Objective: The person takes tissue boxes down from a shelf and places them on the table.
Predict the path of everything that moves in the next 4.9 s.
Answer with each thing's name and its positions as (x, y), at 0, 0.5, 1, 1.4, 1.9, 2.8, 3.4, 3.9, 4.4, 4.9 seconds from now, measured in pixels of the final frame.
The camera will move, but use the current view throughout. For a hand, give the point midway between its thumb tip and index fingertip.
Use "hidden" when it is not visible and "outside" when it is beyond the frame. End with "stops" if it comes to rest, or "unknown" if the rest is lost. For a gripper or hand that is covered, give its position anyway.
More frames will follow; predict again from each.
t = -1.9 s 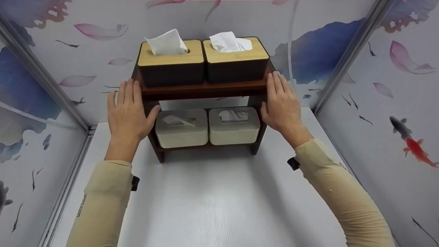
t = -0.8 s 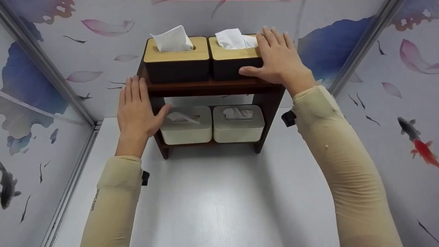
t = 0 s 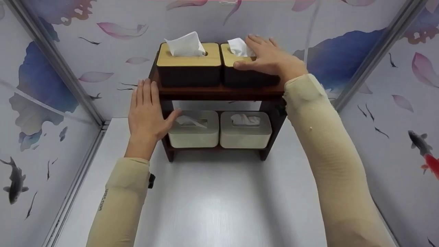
black tissue box with bamboo lid: (251, 63) (250, 62) (250, 63) (251, 65) (254, 72) (267, 96) (262, 122) (266, 141) (273, 161) (293, 170)
right hand: (243, 52) (239, 57) (240, 61) (239, 65) (243, 72) (254, 97) (252, 126) (256, 145) (265, 162) (284, 169)

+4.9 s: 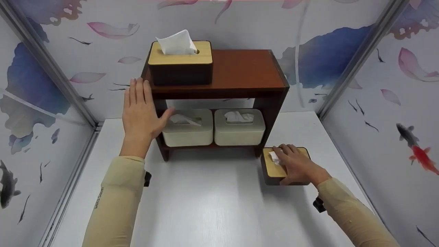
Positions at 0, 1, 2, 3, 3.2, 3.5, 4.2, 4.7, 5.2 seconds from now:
black tissue box with bamboo lid: (286, 165) (315, 168) (322, 161) stops
right hand: (278, 165) (312, 166) (315, 154) (317, 153) (316, 153) (317, 161) (295, 159) (270, 166) (242, 166)

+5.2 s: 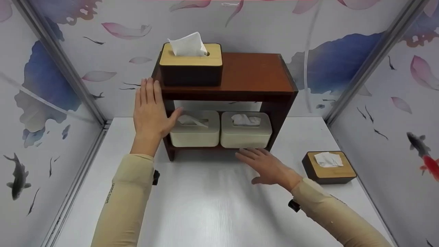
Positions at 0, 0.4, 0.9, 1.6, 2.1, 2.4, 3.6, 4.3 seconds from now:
right hand: (248, 169) (233, 156) (223, 125) (217, 75) unknown

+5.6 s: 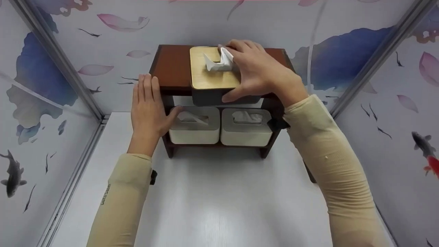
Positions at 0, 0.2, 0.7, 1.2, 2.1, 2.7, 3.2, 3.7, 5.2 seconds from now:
black tissue box with bamboo lid: (227, 74) (235, 82) (239, 103) (250, 118) (249, 146) (252, 166) (262, 175) (275, 176) (290, 172)
right hand: (224, 76) (231, 83) (237, 105) (248, 120) (247, 148) (251, 167) (259, 175) (271, 176) (290, 171)

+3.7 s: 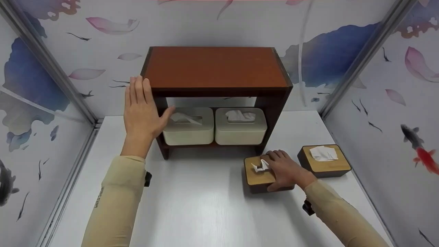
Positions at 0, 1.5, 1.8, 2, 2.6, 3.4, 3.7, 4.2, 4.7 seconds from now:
black tissue box with bamboo lid: (270, 173) (285, 168) (284, 167) (284, 166) (284, 162) stops
right hand: (266, 173) (285, 168) (284, 167) (285, 166) (286, 163) (285, 163) (285, 162) (276, 161) (259, 163)

